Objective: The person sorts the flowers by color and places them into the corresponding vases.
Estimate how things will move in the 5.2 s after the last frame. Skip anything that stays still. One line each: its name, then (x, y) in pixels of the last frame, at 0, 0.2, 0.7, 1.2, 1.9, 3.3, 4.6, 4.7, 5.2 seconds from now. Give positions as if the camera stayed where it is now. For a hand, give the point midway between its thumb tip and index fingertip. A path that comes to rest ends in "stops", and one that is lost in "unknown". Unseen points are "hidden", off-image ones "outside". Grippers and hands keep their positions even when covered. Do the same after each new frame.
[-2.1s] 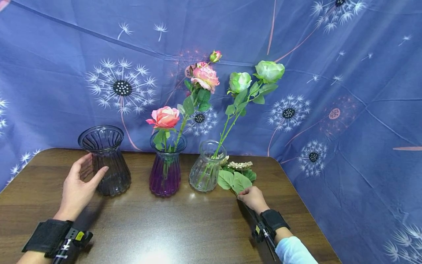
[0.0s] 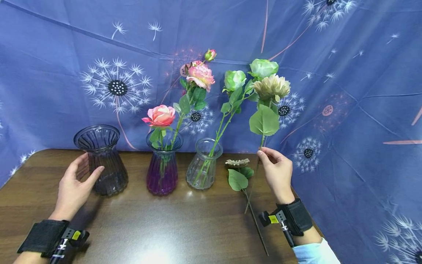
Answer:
cream sunflower with green leaves: (265, 126) (261, 117) (232, 86) (187, 63) (140, 28) (112, 43) (110, 73) (110, 77) (109, 91)
right hand: (265, 150) (259, 143) (231, 118) (187, 98) (138, 54) (113, 69) (110, 102) (110, 103) (109, 116)

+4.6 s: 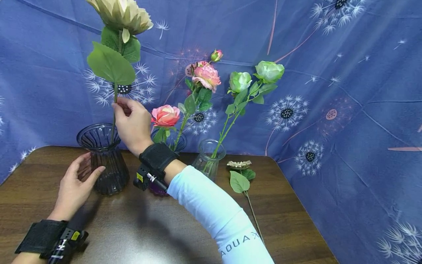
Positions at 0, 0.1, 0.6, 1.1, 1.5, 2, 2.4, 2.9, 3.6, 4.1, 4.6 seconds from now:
cream sunflower with green leaves: (117, 72) (117, 75) (116, 90) (113, 94) (115, 95) (111, 105) (98, 103) stops
right hand: (116, 101) (115, 102) (114, 115) (112, 120) (113, 120) (112, 125) (113, 124) (116, 120) (137, 110) (173, 103) (209, 107)

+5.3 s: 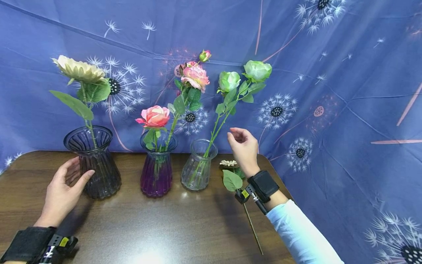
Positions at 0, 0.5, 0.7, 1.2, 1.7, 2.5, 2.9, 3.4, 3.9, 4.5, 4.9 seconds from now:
cream sunflower with green leaves: (237, 188) (237, 188) (237, 188) (237, 188) (237, 188) (238, 187) (238, 187) (238, 188) (238, 187) (247, 175) (252, 164)
right hand: (234, 132) (248, 150) (251, 158) (253, 179) (251, 192) (248, 196) (246, 197) (246, 198) (246, 197) (253, 185) (256, 175)

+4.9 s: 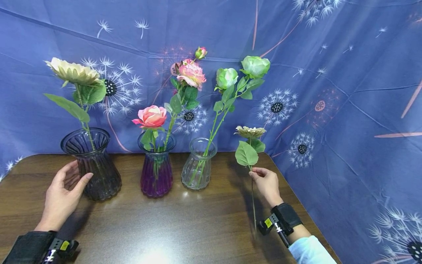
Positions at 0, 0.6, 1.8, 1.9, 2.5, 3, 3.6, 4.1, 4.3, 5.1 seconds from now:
cream sunflower with green leaves: (250, 162) (253, 142) (217, 109) (210, 105) (176, 94) (152, 78) (125, 62) (112, 50) (105, 45) (98, 50)
right hand: (256, 173) (257, 155) (219, 123) (212, 120) (178, 109) (154, 97) (126, 80) (111, 66) (104, 59) (98, 62)

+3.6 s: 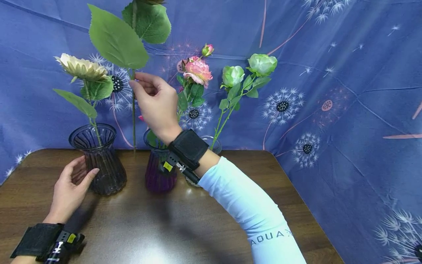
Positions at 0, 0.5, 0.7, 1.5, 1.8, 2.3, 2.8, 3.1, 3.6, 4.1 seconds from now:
cream sunflower with green leaves: (133, 59) (120, 47) (113, 42) (106, 46) (107, 52) (105, 60) (100, 73) (95, 86) (96, 97) (99, 105)
right hand: (134, 77) (120, 63) (113, 56) (106, 58) (108, 65) (105, 73) (100, 86) (98, 101) (100, 115) (101, 122)

